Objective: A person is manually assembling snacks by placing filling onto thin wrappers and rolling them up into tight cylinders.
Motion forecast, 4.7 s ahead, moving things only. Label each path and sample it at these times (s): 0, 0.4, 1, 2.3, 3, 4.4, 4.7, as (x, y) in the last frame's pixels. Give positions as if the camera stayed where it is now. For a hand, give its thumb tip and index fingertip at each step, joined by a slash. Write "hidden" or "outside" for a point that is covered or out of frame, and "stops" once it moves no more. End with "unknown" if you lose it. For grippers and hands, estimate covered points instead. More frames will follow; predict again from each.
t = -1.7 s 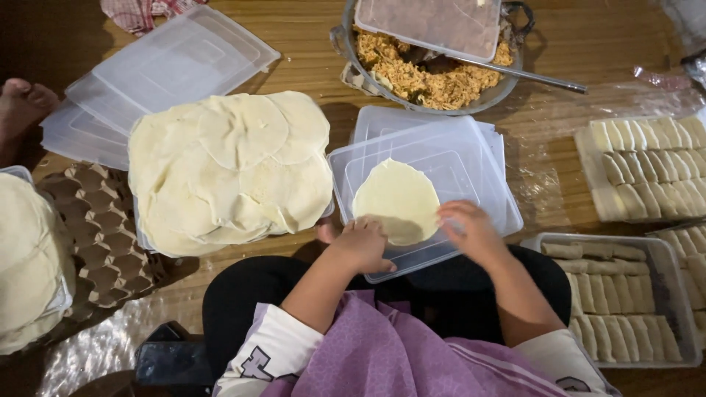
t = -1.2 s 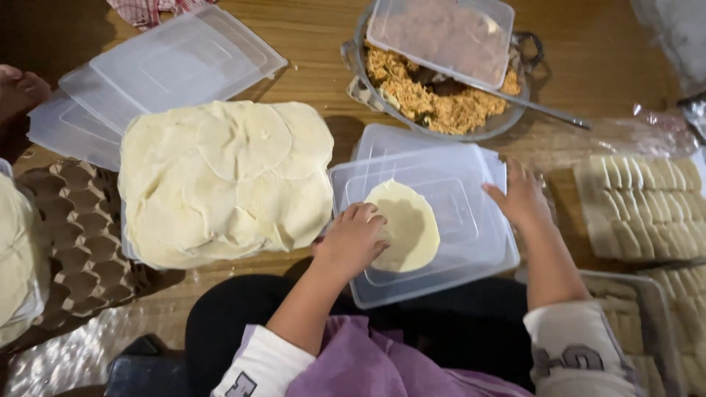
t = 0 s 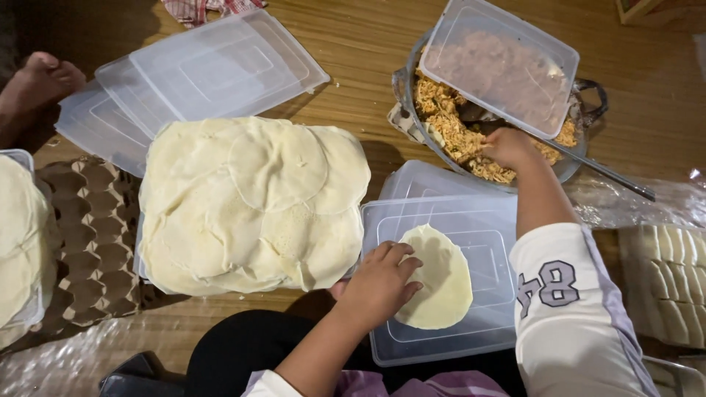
portion of orange shredded filling: hidden (506, 144) (510, 164) (439, 292) stops
left hand: (415, 288)/(417, 263) (417, 286)/(417, 262) (413, 286)/(414, 264) (421, 296)/(413, 289) (425, 291)/(416, 285) (429, 301)/(420, 289) (415, 291)/(413, 277)
right hand: (488, 153)/(490, 145) (500, 150)/(512, 145) (504, 173)/(507, 166) (461, 296)/(459, 288) (469, 292)/(469, 287) (447, 296)/(448, 292) (448, 308)/(447, 284)

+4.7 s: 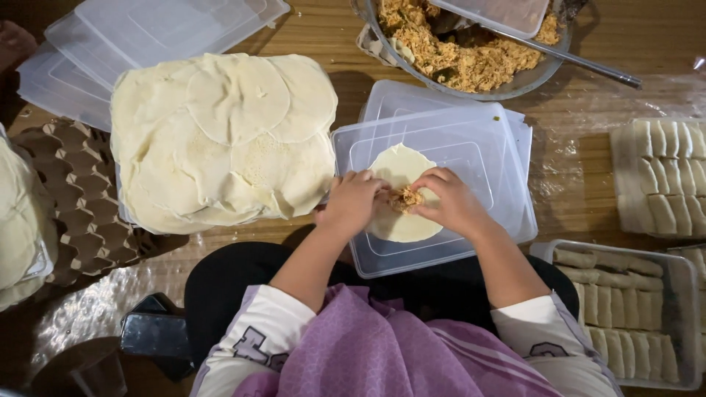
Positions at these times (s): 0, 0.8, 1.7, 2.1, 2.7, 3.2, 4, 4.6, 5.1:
thin round pale wrapper: (405, 194) (405, 194) (405, 194) (405, 194) (397, 193) (397, 181) (398, 182) (411, 180) (402, 179)
left hand: (385, 200)/(383, 188) (383, 211)/(396, 201) (391, 212)/(375, 206) (380, 235)/(374, 227) (389, 235)/(384, 231) (376, 198)/(375, 192) (353, 218)/(356, 206) (398, 217)/(404, 208) (395, 215)/(385, 196)
right hand: (416, 211)/(413, 188) (422, 211)/(416, 198) (420, 210)/(421, 205) (432, 218)/(431, 210) (414, 244)/(416, 232) (413, 202)/(409, 196) (382, 224)/(376, 208) (438, 204)/(438, 199) (412, 210)/(414, 192)

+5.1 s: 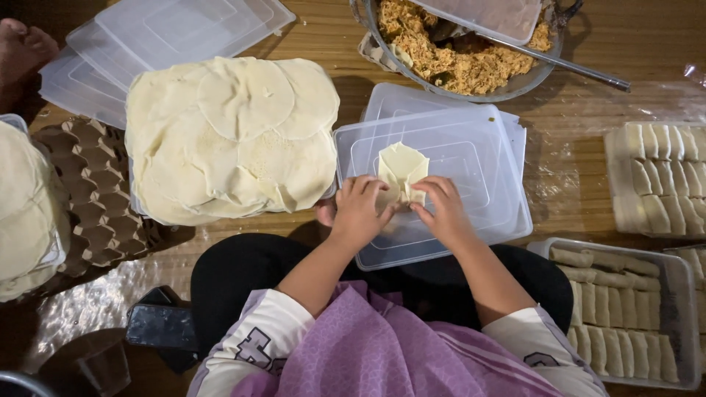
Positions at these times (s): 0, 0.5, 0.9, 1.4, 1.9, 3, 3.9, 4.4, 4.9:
thin round pale wrapper: (403, 176) (402, 176) (402, 175) (404, 177) (401, 177) (408, 171) (406, 157) (409, 157) (419, 151)
left hand: (395, 210)/(387, 191) (395, 217)/(396, 201) (397, 218)/(399, 198) (395, 218)/(396, 195) (390, 208)/(387, 200) (400, 186)/(394, 175) (393, 173)/(389, 162) (389, 165)/(389, 146) (414, 170)/(415, 136)
right hand: (413, 205)/(413, 187) (417, 200)/(413, 194) (408, 219)/(407, 198) (404, 220)/(404, 193) (414, 176)/(414, 171) (421, 190)/(421, 184) (414, 176)/(408, 158) (426, 169)/(423, 156) (417, 163)/(419, 137)

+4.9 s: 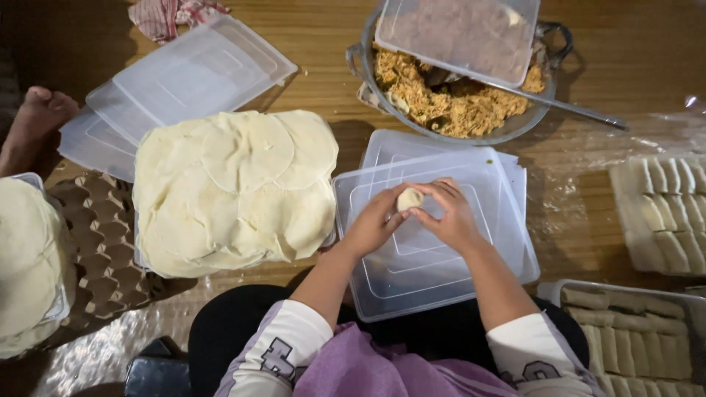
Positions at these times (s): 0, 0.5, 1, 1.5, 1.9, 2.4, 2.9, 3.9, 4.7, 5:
thin round pale wrapper: (409, 201) (415, 213) (441, 218) (624, 288) (589, 322) hidden hidden hidden hidden hidden
thin round pale wrapper: (247, 152) (247, 152) (247, 152) (247, 152) (247, 152) (247, 152) (228, 153) (240, 140) (430, 313) (404, 281)
left hand: (408, 218)/(407, 184) (389, 195)/(421, 192) (404, 211)/(440, 199) (360, 253)/(374, 234) (339, 252)/(345, 235) (364, 259)/(370, 248) (229, 148)/(235, 136) (240, 117)/(240, 107) (396, 307)/(403, 282) (367, 275)/(372, 278)
right hand: (410, 210)/(410, 185) (420, 257)/(430, 193) (436, 230)/(449, 198) (633, 292)/(622, 274) (585, 327)/(594, 316) (597, 336)/(601, 356) (462, 249)/(479, 225) (457, 240)/(464, 222) (406, 305)/(415, 300) (434, 295)/(430, 294)

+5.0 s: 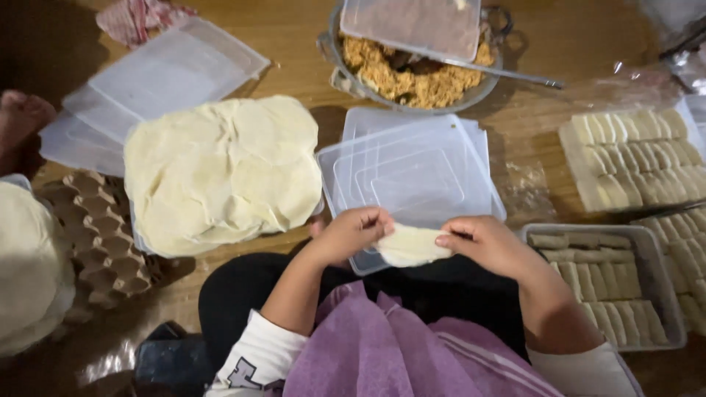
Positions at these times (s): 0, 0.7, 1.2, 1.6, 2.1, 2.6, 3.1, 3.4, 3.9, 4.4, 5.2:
thin round pale wrapper: (413, 244) (386, 177) (387, 196) stops
portion of orange shredded filling: hidden hidden hidden (472, 69) (463, 69) (415, 131) (380, 191) (384, 191) (383, 189) (380, 195) (381, 199)
left hand: (385, 231)/(390, 234) (370, 197)/(365, 198) (378, 217)/(373, 206) (376, 195)/(377, 176) (373, 192)/(377, 177) (358, 185)/(359, 177) (373, 199)/(369, 187) (371, 198)/(363, 193) (367, 192)/(365, 187) (379, 200)/(376, 194) (380, 209)/(372, 200)
right hand: (446, 242)/(442, 243) (410, 197)/(410, 196) (454, 133)/(456, 129) (472, 80)/(475, 51) (459, 77)/(464, 69) (417, 133)/(418, 127) (399, 179)/(400, 174) (423, 125)/(427, 128) (388, 192)/(386, 173) (385, 200)/(390, 192) (402, 186)/(403, 182)

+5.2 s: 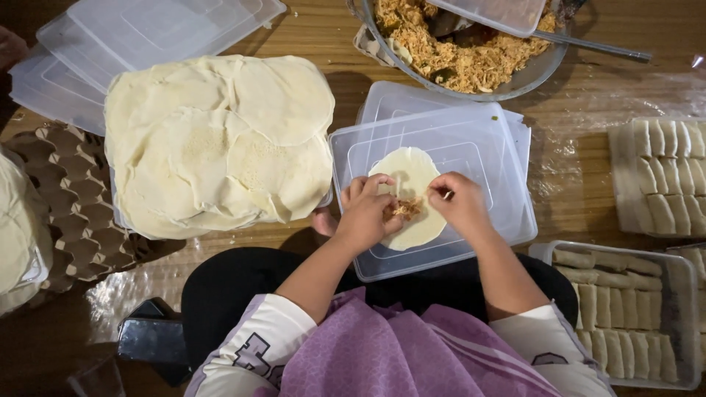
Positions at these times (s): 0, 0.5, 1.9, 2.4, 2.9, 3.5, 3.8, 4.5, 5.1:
left hand: (403, 221)/(393, 208) (399, 213)/(394, 208) (396, 229)/(387, 192) (399, 218)/(392, 201) (389, 216)/(384, 202) (382, 210)/(379, 202) (380, 252)/(375, 241) (379, 206)/(374, 200) (366, 220)/(360, 208)
right hand: (430, 196)/(432, 191) (416, 212)/(415, 204) (412, 229)/(409, 196) (422, 217)/(419, 210) (414, 225)/(409, 204) (402, 225)/(400, 201) (424, 225)/(424, 211) (427, 204)/(424, 200) (394, 223)/(392, 204)

